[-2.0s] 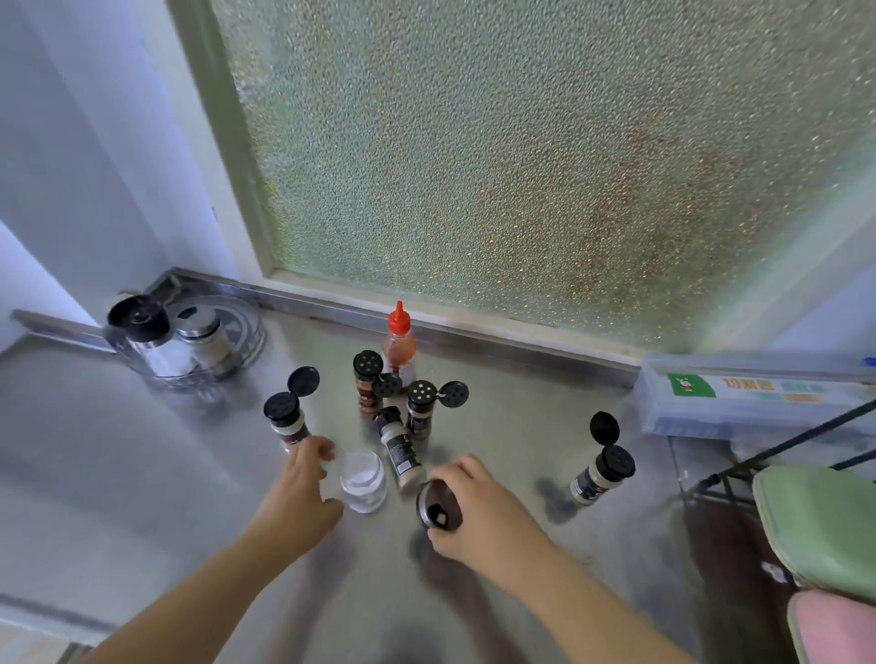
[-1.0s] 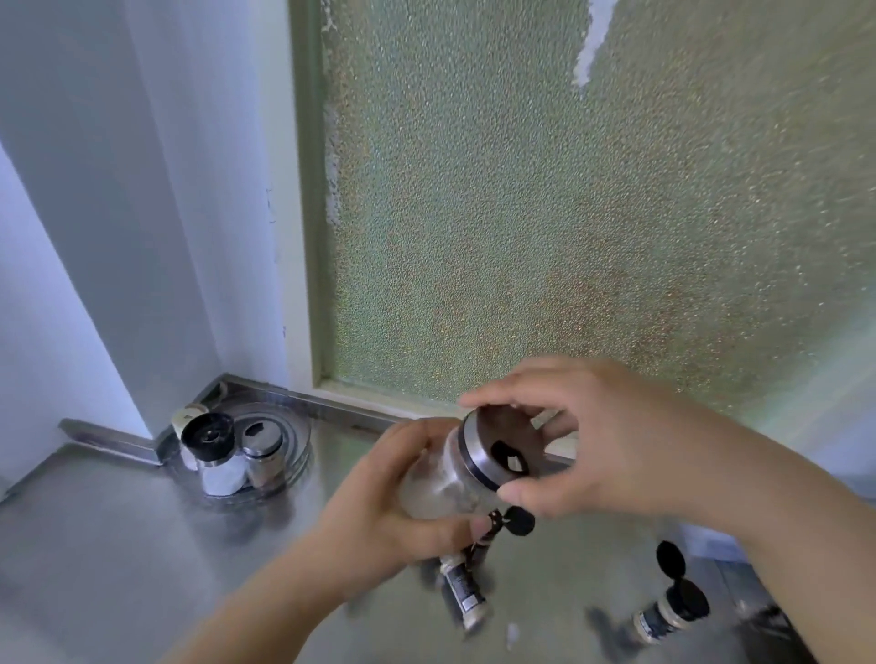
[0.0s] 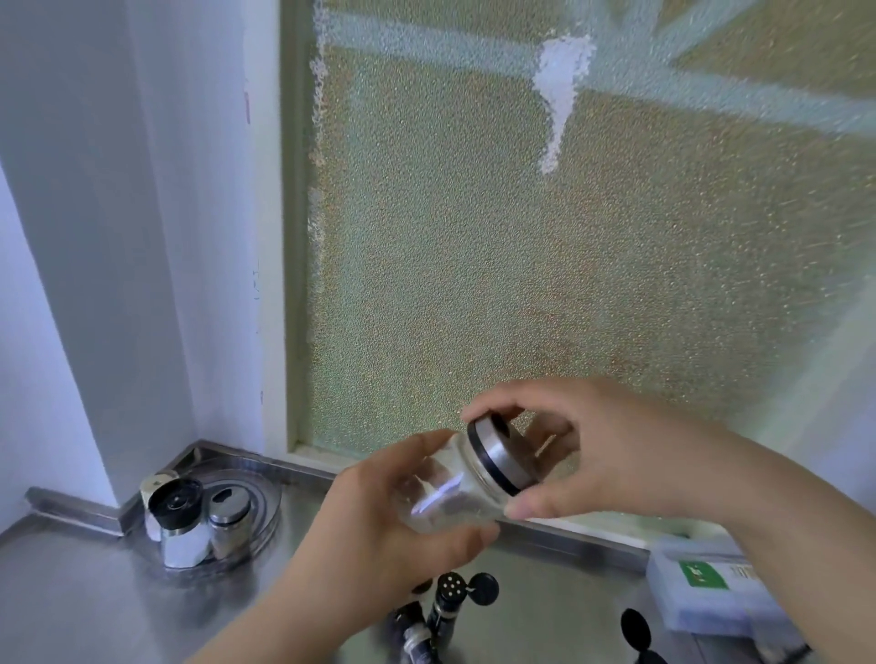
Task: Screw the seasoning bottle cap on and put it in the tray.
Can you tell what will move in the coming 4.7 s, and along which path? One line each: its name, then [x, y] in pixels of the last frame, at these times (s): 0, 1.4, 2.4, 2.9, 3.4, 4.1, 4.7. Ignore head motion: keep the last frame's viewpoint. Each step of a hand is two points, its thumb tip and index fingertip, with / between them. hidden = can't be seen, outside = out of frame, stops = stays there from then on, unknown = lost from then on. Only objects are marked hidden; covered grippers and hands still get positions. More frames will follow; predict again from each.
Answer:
clear glass seasoning jar: [446, 493] [448, 527] [443, 533] [452, 519] [446, 516] [443, 502] [438, 500]
round steel jar lid: [504, 453] [507, 498] [508, 458] [517, 493] [490, 476] [498, 466] [490, 469]
left hand: [500, 544]/[478, 442] [484, 566]/[468, 460] [491, 573]/[507, 509] [503, 568]/[485, 440] [499, 573]/[486, 469] [501, 556]/[473, 461] [495, 547]/[478, 485]
right hand: [503, 537]/[451, 411] [454, 474]/[498, 497] [487, 557]/[453, 432] [445, 435]/[513, 512] [478, 516]/[437, 424] [486, 545]/[438, 414] [480, 530]/[439, 420]

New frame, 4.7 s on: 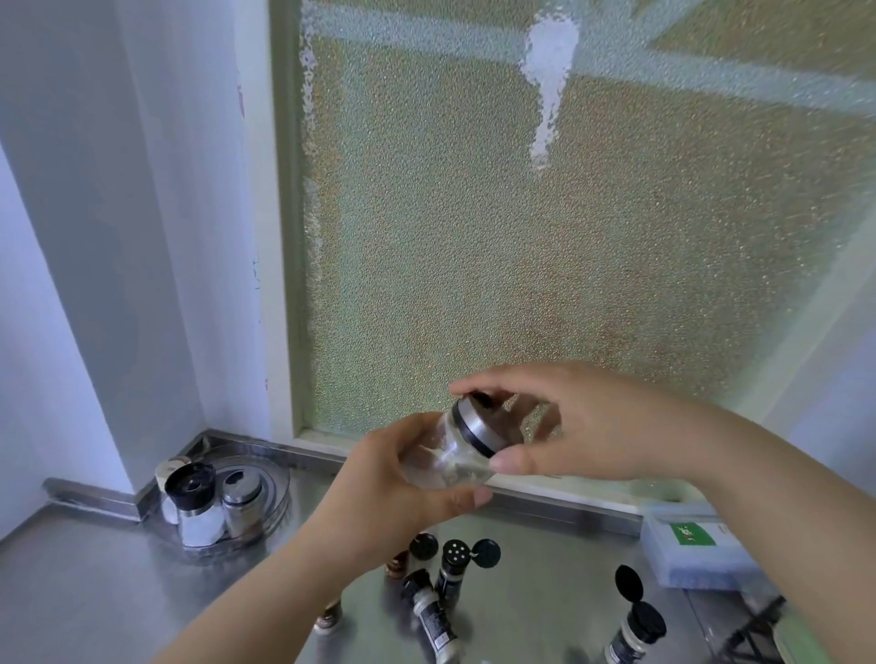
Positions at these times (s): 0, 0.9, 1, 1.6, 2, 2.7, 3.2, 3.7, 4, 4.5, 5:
clear glass seasoning jar: [441, 457] [285, 467] [255, 459] [208, 435] [209, 427] [222, 475] stops
round steel jar lid: [486, 424] [313, 424] [281, 420] [231, 406] [218, 405] [221, 462] stops
beige spice bottle with black flip cap: [328, 616] [328, 616] [328, 616] [328, 616] [328, 616] [328, 616] [328, 616] [348, 575] [394, 511] [430, 486] [432, 458]
left hand: [493, 494]/[477, 443] [340, 487]/[321, 432] [310, 481]/[291, 430] [247, 447]/[245, 412] [185, 421]/[161, 375] [187, 463]/[197, 447] [308, 575]/[318, 525] [359, 587]/[358, 548] [404, 514]/[410, 481] [446, 478]/[446, 457] [452, 488]/[444, 448]
right hand: [478, 475]/[438, 384] [256, 442]/[291, 412] [247, 457]/[237, 391] [200, 428]/[216, 393] [205, 420]/[221, 391] [215, 460]/[221, 431] [339, 521]/[334, 488] [379, 578]/[391, 524] [391, 502]/[397, 443] [433, 457]/[420, 429] [421, 456]/[439, 421]

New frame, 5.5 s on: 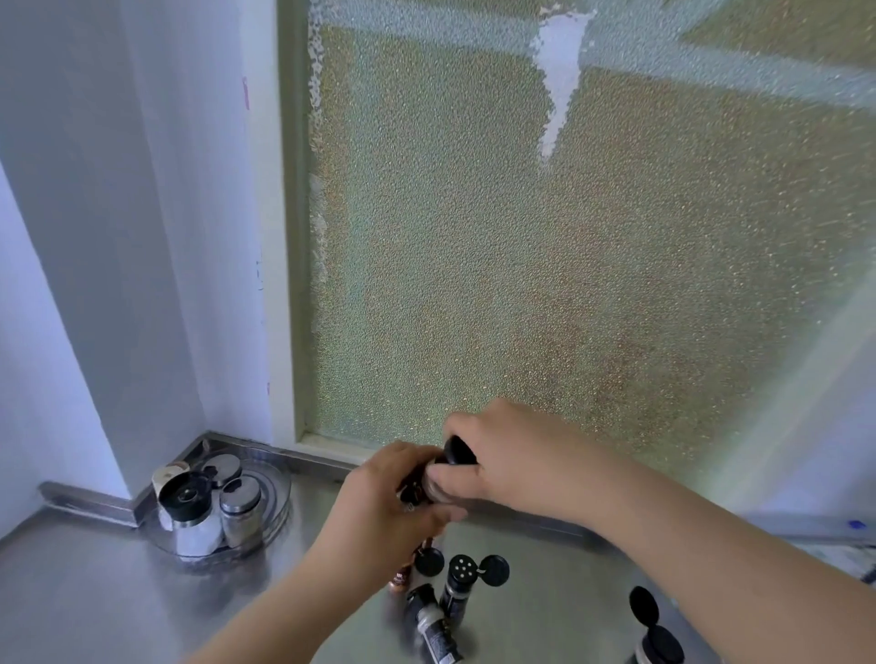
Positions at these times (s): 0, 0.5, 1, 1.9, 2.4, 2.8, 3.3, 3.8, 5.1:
beige spice bottle with black flip cap: [438, 481] [432, 482] [426, 493] [404, 466] [353, 504] [278, 477] [266, 480] [271, 489] [271, 489]
sauce bottle with red nozzle: [429, 503] [429, 503] [429, 503] [429, 503] [429, 503] [429, 503] [429, 503] [429, 503] [452, 484]
left hand: [467, 514]/[466, 465] [463, 523]/[453, 469] [449, 532]/[453, 479] [427, 506]/[419, 452] [363, 534]/[365, 492] [245, 508]/[245, 468] [200, 472]/[205, 443] [328, 505]/[336, 483] [463, 507]/[466, 463]
right hand: [422, 472]/[453, 452] [420, 490]/[454, 469] [401, 489]/[464, 504] [410, 485]/[383, 434] [333, 515]/[334, 470] [274, 475]/[277, 448] [265, 481]/[258, 452] [383, 452]/[375, 426] outside

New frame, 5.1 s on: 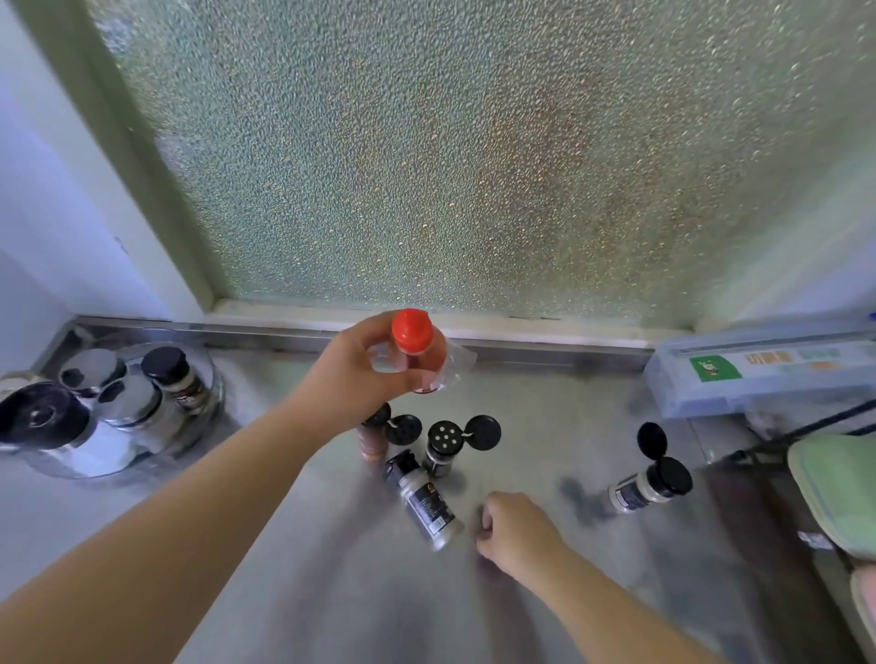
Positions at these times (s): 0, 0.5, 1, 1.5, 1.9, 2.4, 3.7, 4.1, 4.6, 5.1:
sauce bottle with red nozzle: [418, 356] [482, 386] [533, 401] [533, 423] [505, 456] [473, 476] [428, 418] [160, 416] [17, 289] [109, 338]
small clear nozzle cap: [482, 519] outside hidden hidden hidden hidden [553, 286] [125, 314] outside [94, 302]
left hand: [437, 382]/[436, 324] [520, 427]/[524, 343] [568, 452]/[595, 319] [577, 479]/[580, 340] [567, 515]/[571, 359] [550, 538]/[549, 358] [510, 469]/[469, 351] [249, 428]/[184, 312] outside outside
right hand: [485, 531]/[488, 527] [655, 286]/[671, 268] [673, 299]/[639, 275] [650, 342]/[663, 328] [659, 380]/[721, 358] [650, 419]/[664, 365] [426, 407]/[405, 294] [129, 388]/[144, 332] [45, 281]/[22, 264] [105, 339]/[103, 320]

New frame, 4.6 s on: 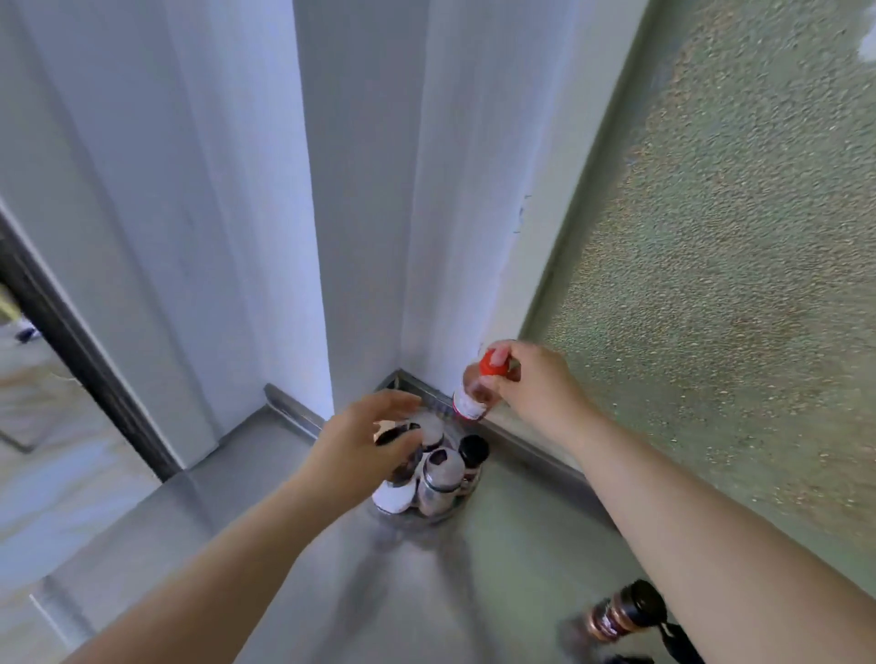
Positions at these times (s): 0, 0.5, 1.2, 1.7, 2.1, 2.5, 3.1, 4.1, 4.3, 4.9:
sauce bottle with red nozzle: [478, 389] [456, 418] [469, 435] stops
small clear nozzle cap: [500, 355] [466, 392] [474, 402] stops
red-brown spice bottle with black flip cap: [623, 612] [623, 612] [623, 612] [610, 590] [695, 627] outside outside outside outside outside
left hand: [418, 434]/[423, 404] [401, 414]/[410, 396] [640, 644]/[640, 584] [629, 621]/[612, 551] outside/[727, 584] outside outside outside outside outside
right hand: [482, 384]/[489, 374] [453, 418]/[456, 403] outside/[752, 608] outside/[760, 661] outside/[782, 596] outside outside outside outside outside

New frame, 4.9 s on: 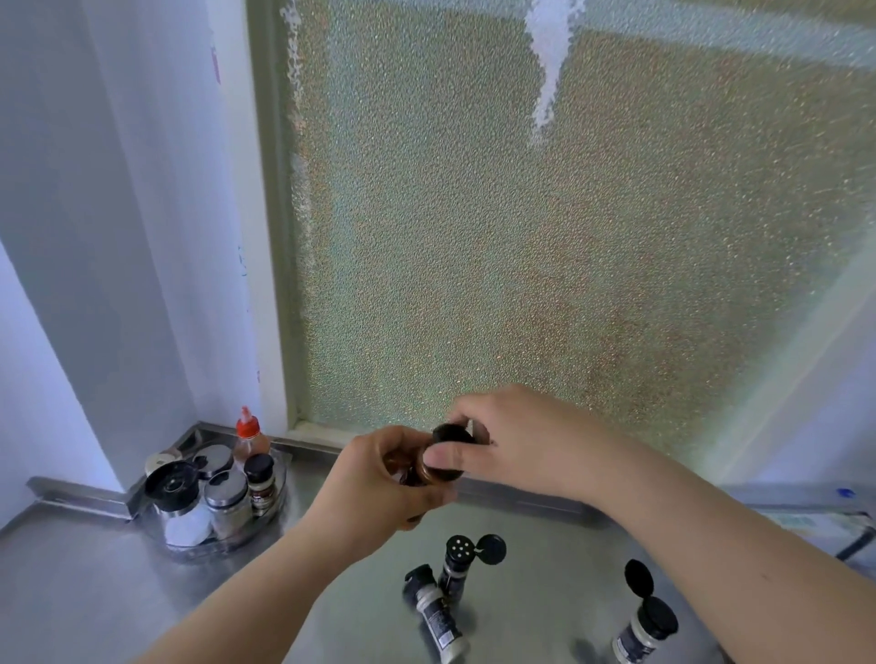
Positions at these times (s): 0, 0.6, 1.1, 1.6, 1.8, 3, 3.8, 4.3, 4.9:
red-brown spice bottle with black flip cap: [435, 460] [371, 486] [311, 496] [299, 489] [283, 479] [197, 512] stops
dark spice bottle with black flip cap: [456, 567] [456, 567] [456, 567] [456, 567] [456, 567] [456, 567] [456, 567] [475, 546] [490, 471]
left hand: [451, 495]/[442, 461] [389, 524]/[374, 489] [263, 543]/[261, 501] [235, 565]/[251, 514] [173, 570]/[188, 529] [146, 550]/[166, 520] [434, 564]/[433, 516] [481, 561]/[485, 528] [503, 483]/[504, 470]
right hand: [421, 463]/[433, 418] [362, 507]/[368, 466] [301, 495]/[312, 470] [294, 493]/[300, 469] [280, 483]/[281, 459] [188, 513]/[194, 479] [463, 527]/[475, 483] [498, 542]/[501, 526] [496, 466]/[497, 418]

